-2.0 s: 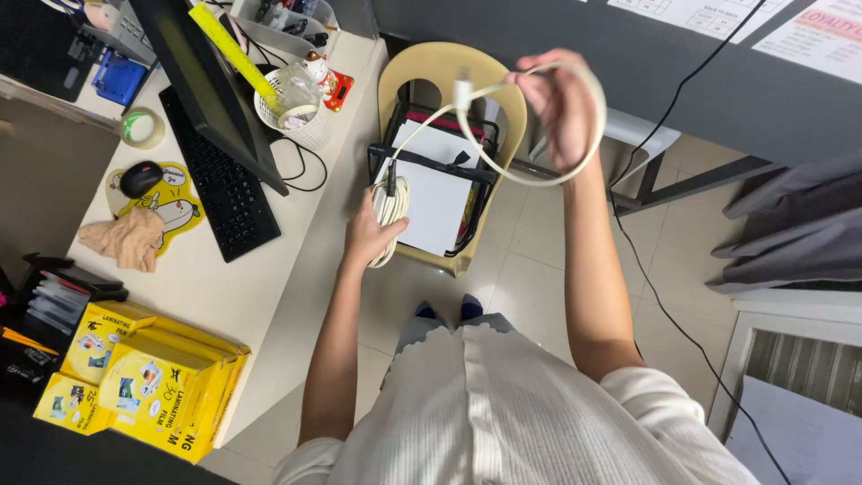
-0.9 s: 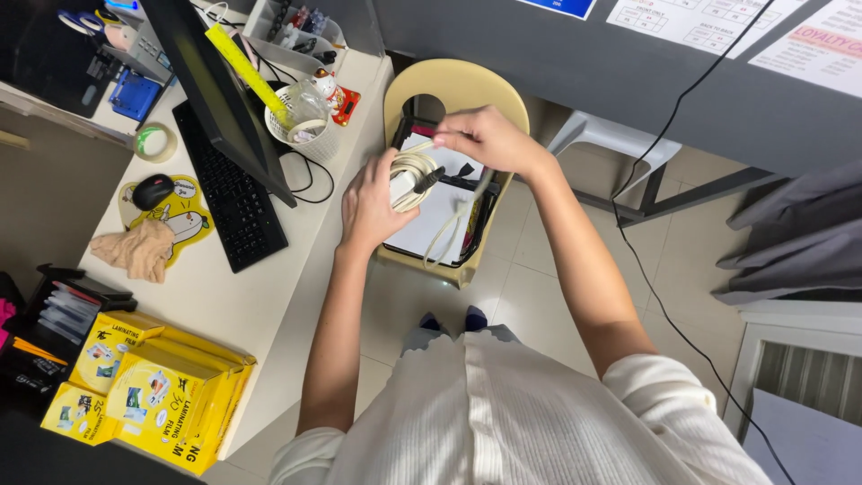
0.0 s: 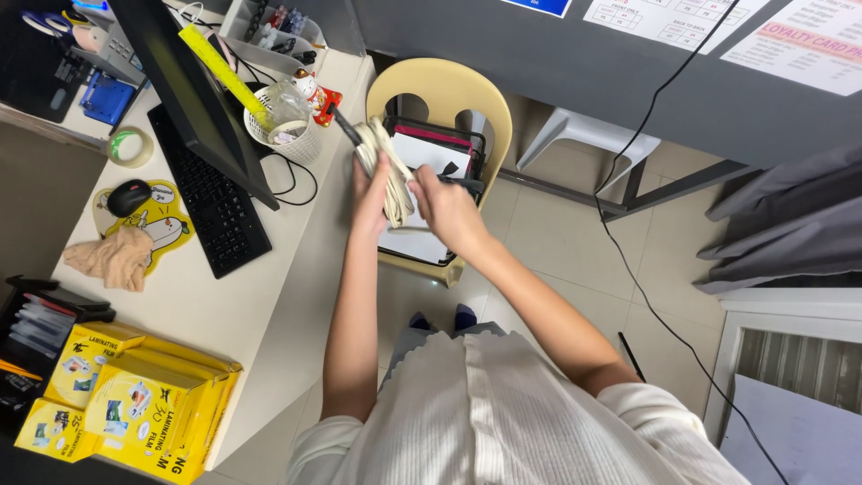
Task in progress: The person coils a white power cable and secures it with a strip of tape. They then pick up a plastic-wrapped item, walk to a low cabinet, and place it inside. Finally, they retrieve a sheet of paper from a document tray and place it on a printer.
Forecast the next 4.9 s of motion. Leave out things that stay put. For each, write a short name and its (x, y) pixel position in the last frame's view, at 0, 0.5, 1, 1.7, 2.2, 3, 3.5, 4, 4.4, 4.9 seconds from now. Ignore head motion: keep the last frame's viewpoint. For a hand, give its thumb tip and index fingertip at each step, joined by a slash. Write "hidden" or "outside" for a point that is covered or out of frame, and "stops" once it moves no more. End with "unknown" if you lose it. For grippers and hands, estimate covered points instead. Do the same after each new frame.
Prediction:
white power cable: (387, 172) (369, 169) (362, 179) (396, 225) (419, 249) (404, 223) (408, 218) (402, 186) (395, 202) (436, 229)
left hand: (380, 155)/(373, 140) (326, 149)/(371, 148) (323, 156)/(371, 145) (381, 220)/(397, 189) (422, 246)/(431, 228) (416, 214)/(395, 190) (421, 215)/(393, 185) (381, 166)/(385, 158) (368, 174)/(408, 175) (422, 208)/(444, 198)
right hand: (411, 184)/(422, 185) (408, 223)/(417, 235) (416, 229)/(428, 235) (427, 198)/(446, 195) (447, 218)/(454, 204) (452, 180)/(467, 184) (458, 190)/(465, 189) (432, 238)/(439, 259) (445, 251)/(448, 243) (462, 233)/(457, 210)

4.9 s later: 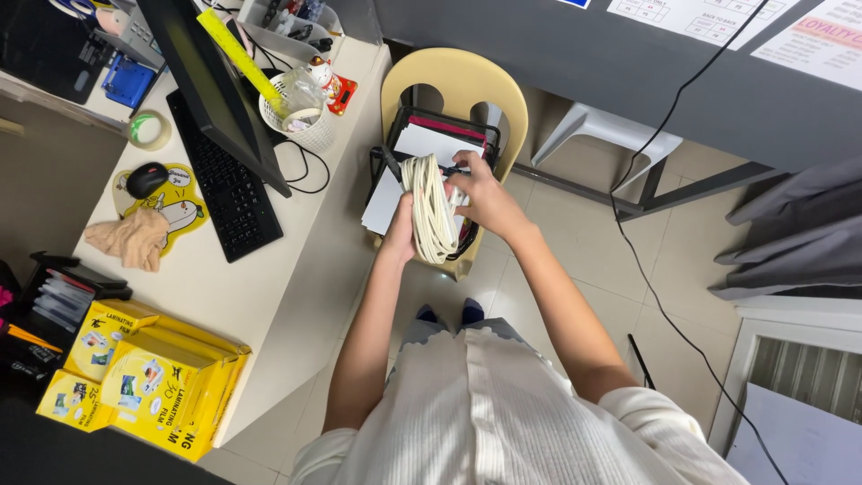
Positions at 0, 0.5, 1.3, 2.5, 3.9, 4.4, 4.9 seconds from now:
white power cable: (430, 209) (433, 206) (428, 193) (353, 246) (297, 292) (308, 350) (265, 363)
masking tape roll: (302, 119) (302, 119) (302, 119) (302, 119) (265, 227) (204, 342) (100, 390)
left hand: (415, 188)/(439, 177) (418, 188)/(436, 188) (431, 190)/(413, 166) (337, 236)/(343, 215) (266, 300)/(294, 227) (324, 368)/(309, 297) (289, 377)/(251, 316)
right hand: (455, 212)/(450, 188) (455, 192)/(462, 181) (412, 229)/(436, 143) (338, 153)/(312, 148) (319, 188)/(307, 186) (305, 259)/(298, 263) (247, 321)/(230, 325)

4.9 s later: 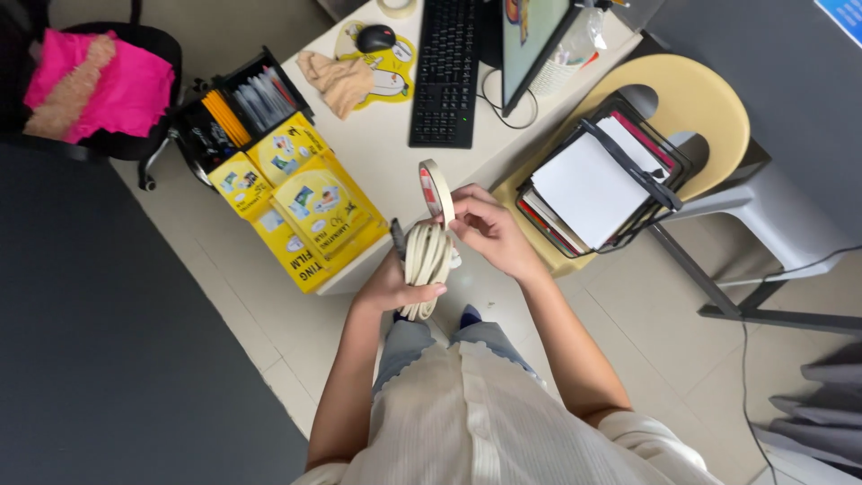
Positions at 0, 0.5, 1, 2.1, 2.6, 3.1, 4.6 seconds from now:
white power cable: (426, 267) (356, 256) (344, 255) (345, 267) (346, 272) (328, 266) (340, 266)
masking tape roll: (436, 193) (384, 202) (380, 212) (390, 247) (391, 256) (390, 249) (404, 251)
left hand: (440, 291)/(439, 224) (366, 285)/(373, 228) (349, 282)/(362, 225) (347, 289)/(365, 257) (344, 293)/(365, 260) (325, 272)/(366, 248) (328, 255)/(377, 248)
right hand: (452, 226)/(439, 219) (374, 228)/(368, 206) (378, 227)/(378, 216) (390, 255)/(383, 241) (400, 261)/(384, 247) (411, 227)/(414, 229) (421, 239)/(421, 241)

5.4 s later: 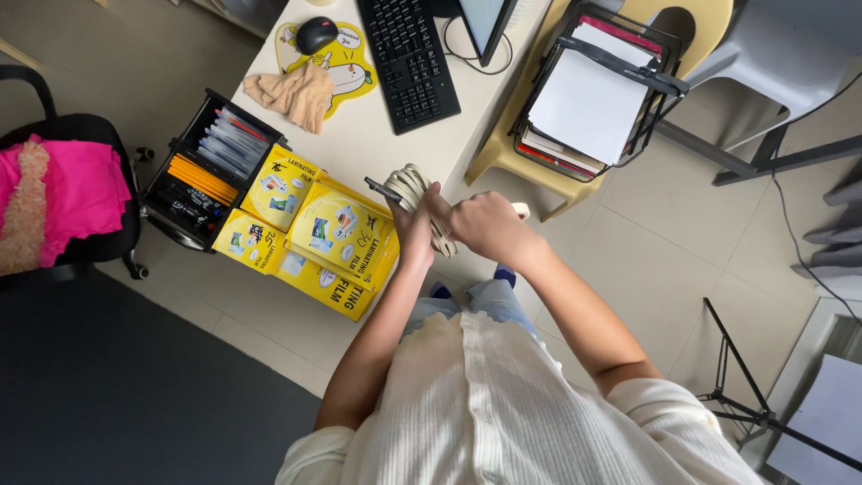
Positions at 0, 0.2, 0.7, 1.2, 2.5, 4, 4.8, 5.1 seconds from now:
white power cable: (423, 205) (423, 205) (421, 203) (431, 212) (430, 209) (414, 224) (423, 233) (424, 234)
masking tape roll: (509, 212) (502, 206) (501, 209) (512, 201) (506, 199) (496, 189) (477, 201) (472, 205)
left hand: (433, 189)/(403, 175) (431, 196)/(397, 182) (438, 193)/(409, 187) (435, 191)/(404, 189) (435, 193)/(412, 190) (392, 203)/(418, 185) (389, 212)/(428, 191) (391, 212)/(432, 192)
right hand: (447, 232)/(435, 192) (439, 228)/(442, 203) (446, 235)/(449, 196) (450, 223)/(459, 188) (447, 236)/(453, 191) (470, 209)/(499, 200) (454, 222)/(476, 209) (450, 219)/(467, 190)

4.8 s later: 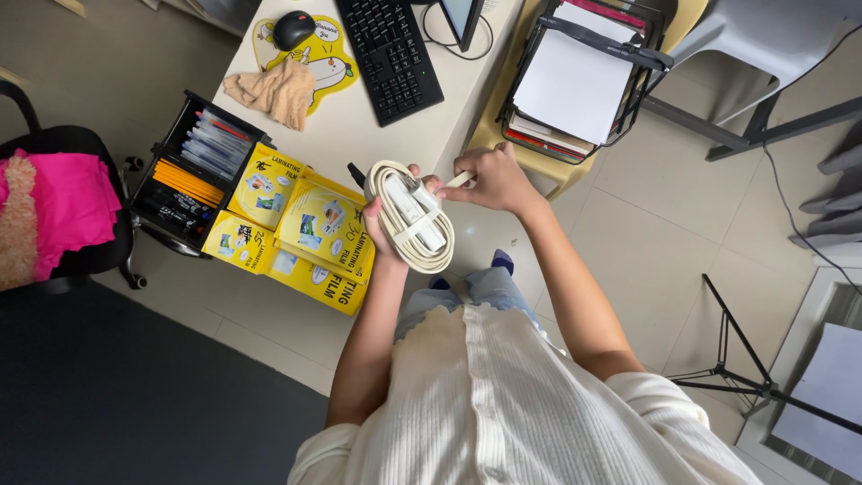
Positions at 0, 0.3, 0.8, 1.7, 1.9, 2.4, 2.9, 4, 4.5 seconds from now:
white power cable: (411, 217) (413, 218) (410, 189) (421, 182) (423, 185) (450, 201) (447, 198) (496, 183) (469, 192)
masking tape roll: (463, 178) (458, 183) hidden hidden hidden hidden hidden (498, 228) (510, 239)
left hand: (374, 199)/(412, 173) (376, 199)/(416, 174) (362, 185)/(389, 155) (395, 172)/(388, 161) (394, 174)/(389, 162) (396, 177)/(435, 171) (389, 178)/(440, 156) (460, 256)/(387, 153) (474, 232)/(457, 169)
right hand: (442, 202)/(464, 186) (437, 200)/(451, 167) (429, 239)/(451, 161) (438, 224)/(471, 151) (440, 220)/(468, 146) (441, 224)/(474, 182) (434, 247)/(476, 168) (495, 214)/(530, 141) (467, 234)/(473, 160)

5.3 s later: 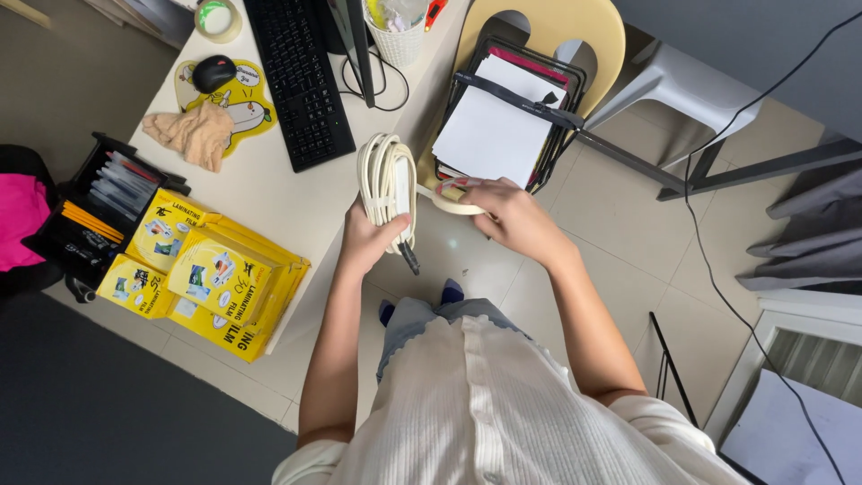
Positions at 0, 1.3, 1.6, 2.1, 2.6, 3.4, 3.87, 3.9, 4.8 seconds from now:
white power cable: (387, 191) (454, 215) (450, 220) (452, 228) (448, 227) (454, 226) (431, 196) (429, 196) (407, 195)
masking tape roll: (459, 197) (425, 160) (433, 160) (437, 165) (456, 121) (453, 155) (465, 235) (470, 235) (465, 198)
left hand: (404, 217)/(397, 190) (430, 237)/(427, 206) (424, 236)/(425, 201) (415, 239)/(440, 203) (422, 242)/(440, 206) (423, 239)/(445, 208) (429, 229)/(413, 190) (427, 227)/(411, 188) (412, 215)/(392, 184)
right hand: (474, 218)/(463, 203) (420, 149)/(417, 153) (436, 148)/(425, 151) (441, 168)/(432, 157) (450, 154)/(441, 148) (445, 176)/(439, 173) (452, 224)/(447, 210) (454, 225)/(447, 211) (447, 218)/(446, 204)

